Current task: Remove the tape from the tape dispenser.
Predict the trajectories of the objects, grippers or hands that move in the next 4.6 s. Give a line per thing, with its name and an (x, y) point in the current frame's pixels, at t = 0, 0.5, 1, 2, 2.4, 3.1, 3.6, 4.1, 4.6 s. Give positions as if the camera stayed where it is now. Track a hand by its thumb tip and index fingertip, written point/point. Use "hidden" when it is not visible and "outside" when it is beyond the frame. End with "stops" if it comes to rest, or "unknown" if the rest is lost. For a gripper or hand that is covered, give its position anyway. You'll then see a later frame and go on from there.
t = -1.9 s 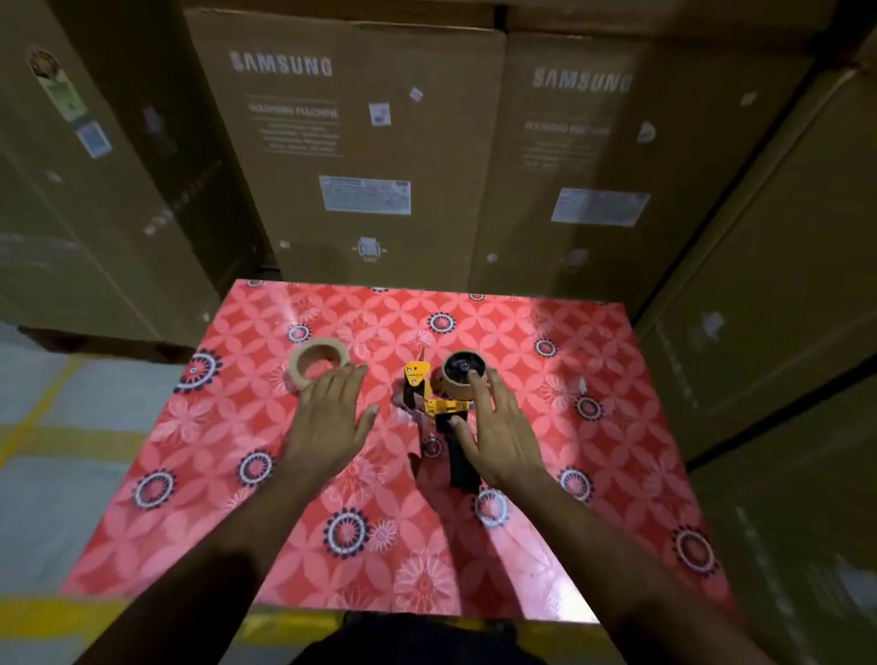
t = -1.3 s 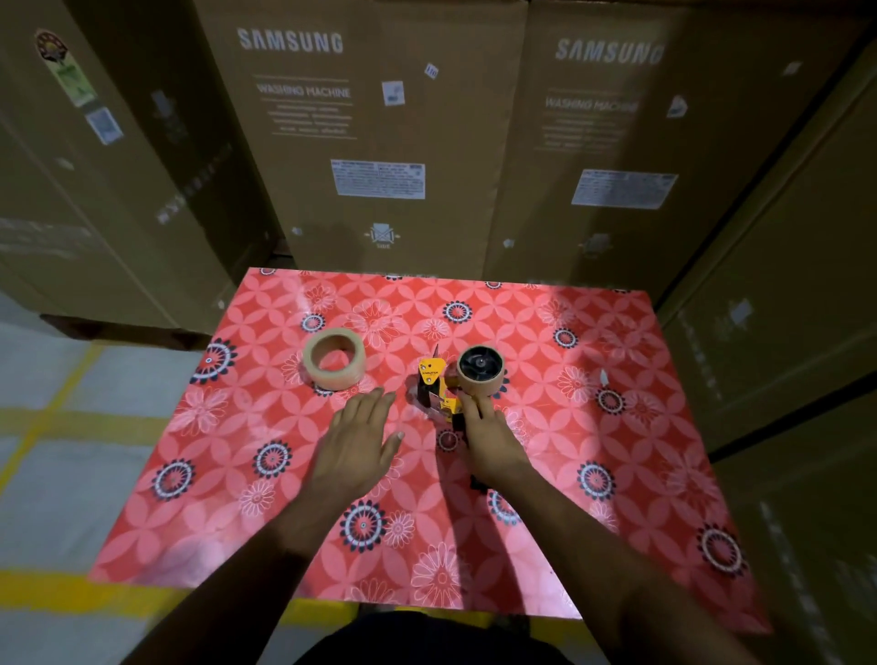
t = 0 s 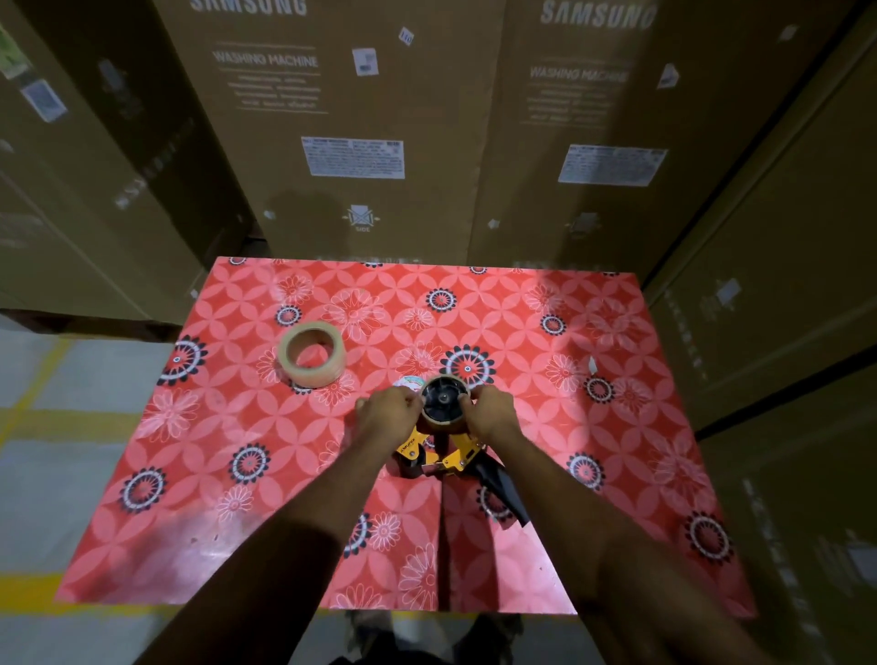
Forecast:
yellow and black tape dispenser: (449, 444) (451, 445) (439, 445) (432, 452) (435, 447) (436, 443) (432, 443) (431, 449) (430, 451)
left hand: (421, 393)/(417, 405) (421, 397)/(415, 402) (380, 365)/(417, 389) (375, 374)/(411, 403) (373, 363)/(414, 393) (386, 355)/(421, 371) (383, 345)/(430, 389) (380, 352)/(425, 392) (378, 359)/(422, 389)
right hand: (462, 392)/(469, 403) (464, 404)/(472, 403) (446, 407)/(468, 389) (427, 418)/(462, 372) (422, 409)/(458, 381) (430, 412)/(460, 376) (432, 421)/(465, 381) (429, 415)/(466, 380) (428, 418)/(467, 372)

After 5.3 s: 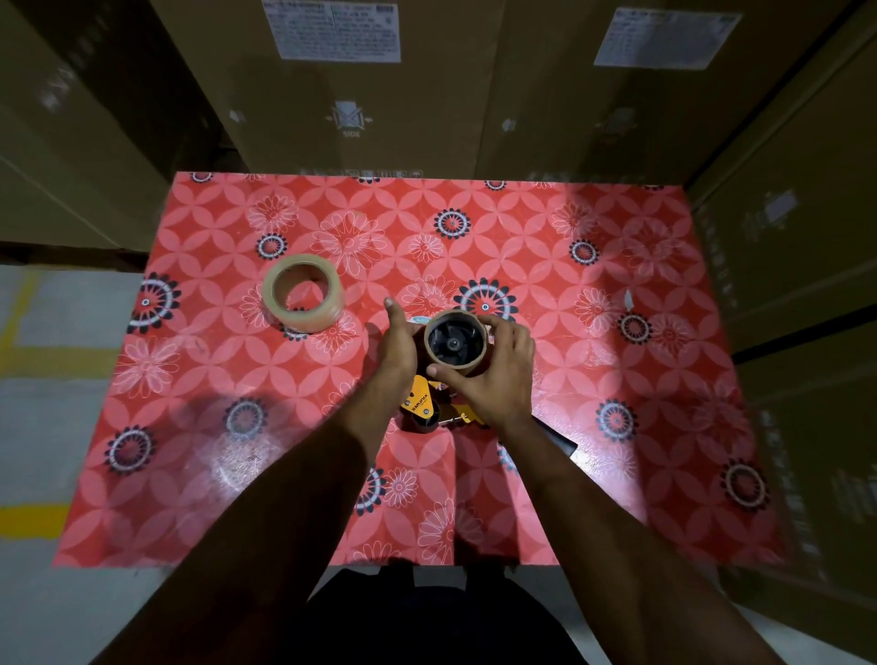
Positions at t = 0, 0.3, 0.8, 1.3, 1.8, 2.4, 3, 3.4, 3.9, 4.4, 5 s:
left hand: (390, 302)/(445, 338) (387, 305)/(440, 338) (377, 307)/(434, 337) (372, 316)/(428, 337) (375, 314)/(432, 337) (377, 313)/(433, 343) (372, 310)/(426, 339) (376, 313)/(428, 341) (379, 309)/(428, 341) (378, 310)/(428, 339) (386, 302)/(432, 339)

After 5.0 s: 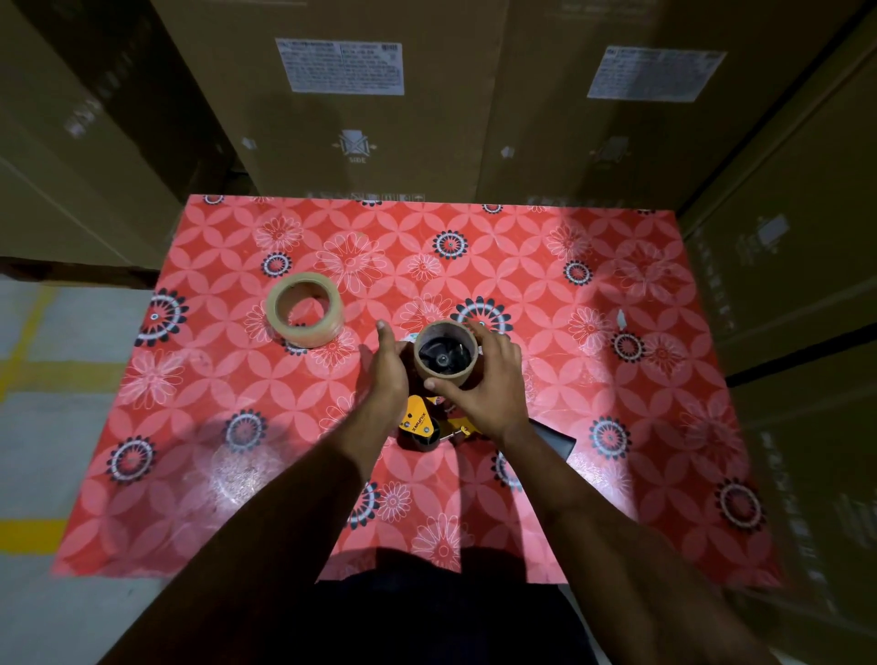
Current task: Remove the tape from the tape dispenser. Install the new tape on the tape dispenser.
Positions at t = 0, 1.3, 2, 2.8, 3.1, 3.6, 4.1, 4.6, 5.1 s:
yellow and black tape dispenser: (447, 418) (471, 415) (450, 413) (426, 385) (423, 389) (419, 382) (472, 503) stops
nearly empty brown tape roll: (445, 352) (531, 331) (541, 343) stops
full clear tape roll: (304, 308) (304, 308) (304, 308) (304, 308) (304, 308) (306, 305) (396, 361) (457, 394) (472, 399)
left hand: (383, 318)/(429, 355) (425, 335)/(432, 347) (423, 416)/(414, 387) (417, 426)/(407, 375) (349, 383)/(355, 355) (309, 334)/(329, 289) (387, 347)/(377, 314) (435, 379)/(447, 362) (464, 403)/(466, 363)
right hand: (427, 376)/(466, 326) (499, 343)/(551, 316) (461, 415)/(453, 369) (428, 390)/(457, 346) (418, 393)/(437, 355) (414, 414)/(415, 380) (405, 352)/(392, 320) (463, 399)/(453, 366) (484, 391)/(478, 362)

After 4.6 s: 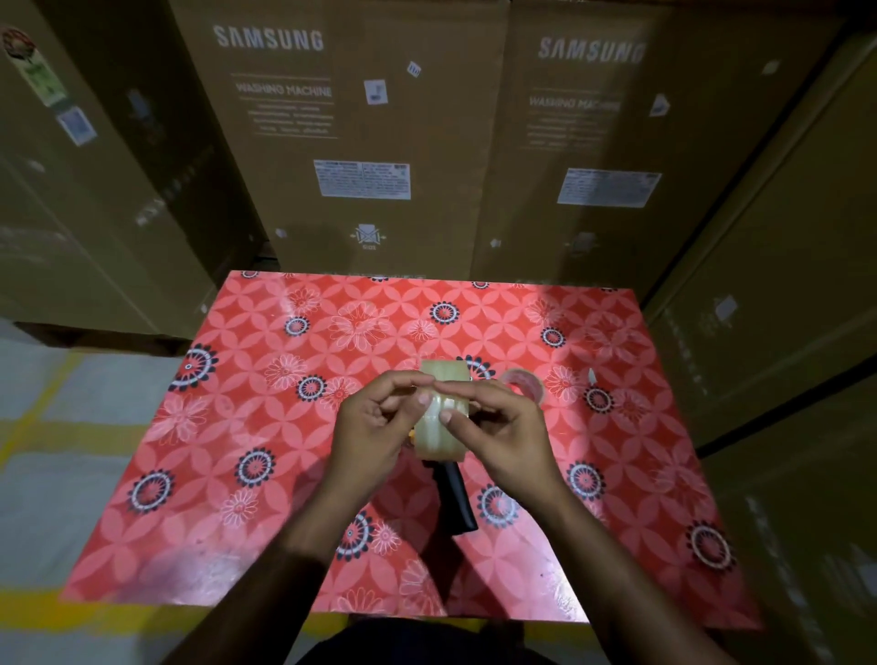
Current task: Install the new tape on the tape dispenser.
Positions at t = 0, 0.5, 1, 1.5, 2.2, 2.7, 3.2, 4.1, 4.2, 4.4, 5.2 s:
full clear tape roll: (441, 410) (453, 415) (449, 417) (439, 422) (443, 430) (438, 434) (446, 431) (443, 425) (444, 428) (449, 429) (451, 434)
left hand: (424, 395)/(433, 379) (446, 412)/(447, 379) (446, 425)/(445, 385) (437, 408)/(437, 390) (437, 414)/(438, 396) (429, 421)/(430, 398) (446, 433)/(439, 385) (434, 422)/(437, 391) (430, 417)/(433, 390) (449, 447)/(437, 387) (450, 472)/(436, 391)
right hand: (445, 409)/(437, 383) (461, 404)/(456, 381) (463, 399)/(457, 380) (453, 416)/(443, 388) (452, 413)/(445, 391) (447, 423)/(438, 397) (450, 418)/(447, 388) (454, 416)/(445, 391) (452, 419)/(441, 399) (462, 406)/(453, 387) (453, 446)/(450, 405)

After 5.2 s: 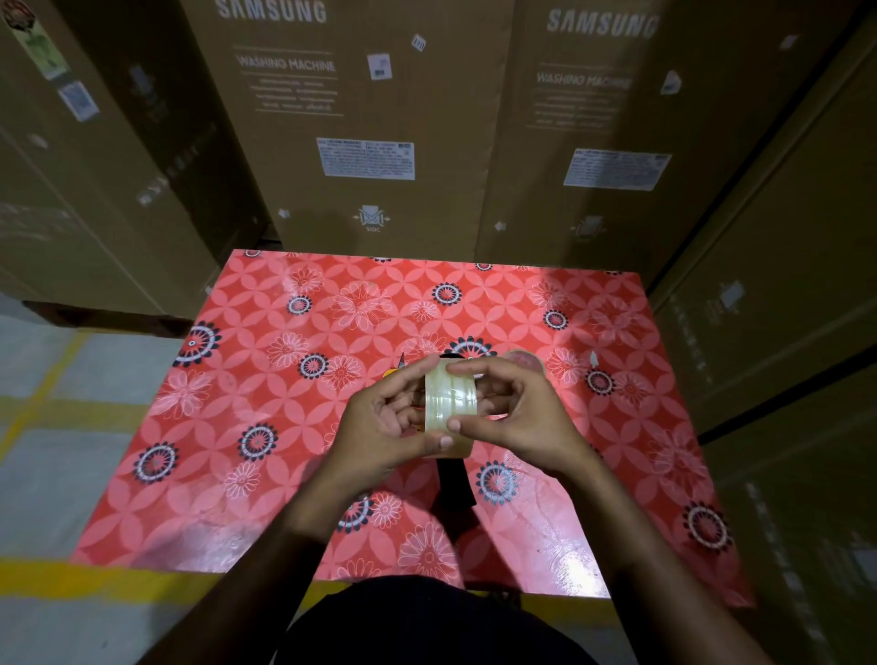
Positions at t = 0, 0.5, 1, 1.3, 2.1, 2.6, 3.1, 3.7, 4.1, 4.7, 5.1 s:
yellow and black tape dispenser: (451, 466) (451, 466) (451, 466) (451, 466) (451, 466) (451, 466) (429, 385) (432, 406) (435, 415) (429, 412) (423, 411)
full clear tape roll: (449, 407) (442, 404) (437, 412) (430, 418) (440, 404) (440, 376) (448, 363) (447, 372) (446, 367) (450, 377) (452, 375)
left hand: (448, 445)/(436, 365) (447, 441)/(430, 366) (440, 412)/(434, 403) (406, 382)/(409, 388) (382, 370)/(383, 372) (371, 372)/(368, 372) (404, 373)/(398, 349) (429, 388)/(420, 359) (437, 389)/(425, 355) (395, 379)/(398, 347) (382, 446)/(398, 397)
right hand: (452, 419)/(449, 379) (465, 381)/(465, 355) (440, 433)/(457, 381) (440, 454)/(450, 401) (432, 441)/(436, 401) (435, 425)/(456, 346) (444, 403)/(463, 332) (426, 405)/(464, 351) (441, 376)/(442, 344) (441, 390)/(446, 355) (423, 480)/(441, 424)

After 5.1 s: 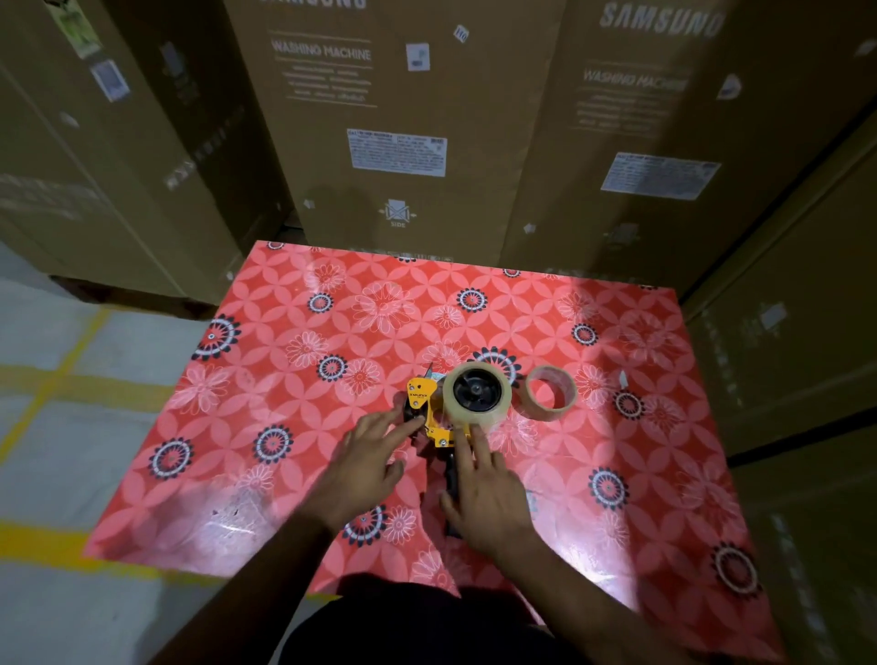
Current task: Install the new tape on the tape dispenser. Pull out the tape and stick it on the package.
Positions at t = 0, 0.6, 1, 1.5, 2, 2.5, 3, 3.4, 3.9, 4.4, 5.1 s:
yellow and black tape dispenser: (445, 426) (449, 430) (460, 435) (460, 436) (459, 430) (458, 429) (448, 427) (445, 424) (446, 428) (467, 434) (460, 431)
left hand: (400, 460)/(420, 411) (412, 458)/(414, 463) (454, 419)/(439, 428) (439, 421)/(432, 435) (420, 439)/(412, 439) (386, 449)/(381, 453) (382, 455)/(378, 457) (380, 450)/(378, 454) (361, 453)/(373, 447) (352, 455)/(359, 429) (331, 482)/(331, 461)
right hand: (442, 499)/(463, 441) (464, 487)/(458, 428) (465, 487)/(453, 428) (473, 542)/(450, 466) (492, 520)/(466, 449) (498, 503)/(469, 434) (471, 470)/(455, 426) (447, 456)/(451, 429) (442, 435)/(448, 417) (515, 427)/(485, 463) (467, 426)/(464, 469)

